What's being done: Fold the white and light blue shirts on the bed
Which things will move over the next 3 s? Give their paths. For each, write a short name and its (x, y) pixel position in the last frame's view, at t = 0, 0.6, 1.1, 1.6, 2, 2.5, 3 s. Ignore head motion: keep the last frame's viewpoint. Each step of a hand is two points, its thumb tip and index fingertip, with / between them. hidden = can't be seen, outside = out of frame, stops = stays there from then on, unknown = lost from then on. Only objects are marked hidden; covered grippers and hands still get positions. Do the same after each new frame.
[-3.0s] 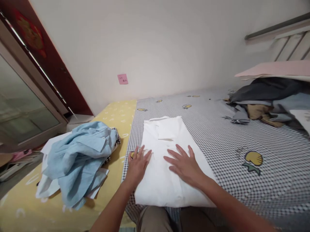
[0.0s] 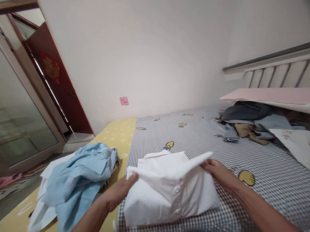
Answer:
white collared shirt: (170, 187) (165, 173) stops
left hand: (138, 171)/(145, 173) (138, 157)/(145, 162) (139, 183)/(132, 175) (157, 179)/(156, 168) (156, 181)/(155, 170) (127, 179)/(128, 173) (126, 184)/(126, 176)
right hand: (197, 161)/(195, 165) (183, 152)/(184, 151) (194, 166)/(192, 157) (170, 174)/(169, 165) (192, 184)/(191, 173) (191, 158)/(191, 151) (155, 163)/(154, 157)

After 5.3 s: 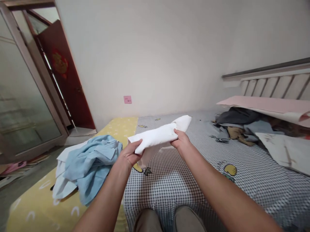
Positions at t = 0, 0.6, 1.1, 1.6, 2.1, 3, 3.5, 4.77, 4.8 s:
white collared shirt: (159, 137) (170, 168) (171, 169) (169, 170) (169, 170) (169, 170) (169, 170) (172, 173) (172, 174)
right hand: (172, 129)/(172, 125) (201, 186)/(202, 184) (203, 179)/(206, 170) (180, 156)/(176, 155) (181, 167)/(177, 162) (173, 158)/(172, 153) (197, 178)/(194, 170) (194, 160)/(196, 163) (194, 160)/(196, 162)

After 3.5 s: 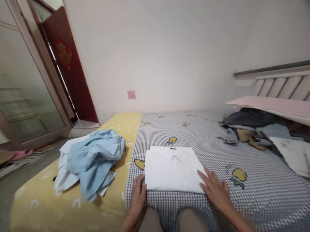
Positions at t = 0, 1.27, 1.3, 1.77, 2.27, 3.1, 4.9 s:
white collared shirt: (173, 169) (176, 174) (176, 174) (174, 171) (183, 162) (232, 164) (220, 163)
left hand: (145, 183)/(145, 176) (151, 156)/(151, 158) (151, 157)/(151, 158) (152, 158)/(149, 158) (169, 147)/(166, 147) unknown
right hand: (203, 181)/(199, 172) (200, 161)/(201, 164) (200, 161)/(201, 164) (198, 162)/(200, 161) (208, 151)/(207, 147) (252, 167)/(243, 163) (215, 149)/(213, 144)

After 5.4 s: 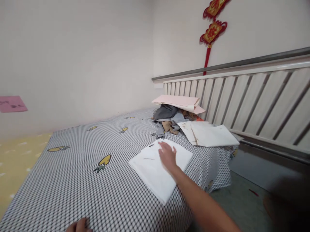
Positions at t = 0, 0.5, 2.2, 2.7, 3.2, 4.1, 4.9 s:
right hand: (160, 152)/(158, 144) (179, 161)/(181, 154) unknown

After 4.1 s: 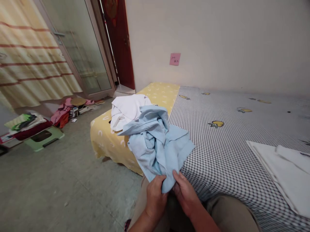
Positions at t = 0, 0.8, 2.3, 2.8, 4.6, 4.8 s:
light blue shirt: (157, 145) (158, 146) (166, 153) (181, 167) (183, 173) (184, 174)
left hand: (163, 185)/(167, 179) (161, 185)/(164, 182) (162, 183)/(169, 176) (169, 186)/(178, 180) (139, 183)/(142, 177) (141, 182)/(142, 169)
right hand: (173, 170)/(168, 166) (176, 169)/(171, 164) (193, 176)/(195, 168) (227, 178)/(221, 174) (224, 178)/(219, 173) (224, 178)/(219, 172)

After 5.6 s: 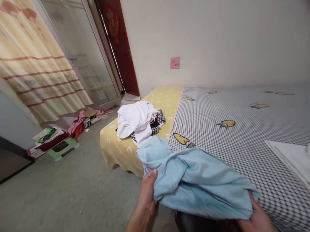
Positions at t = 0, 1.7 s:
left hand: (159, 168)/(162, 171) (166, 165)/(167, 165)

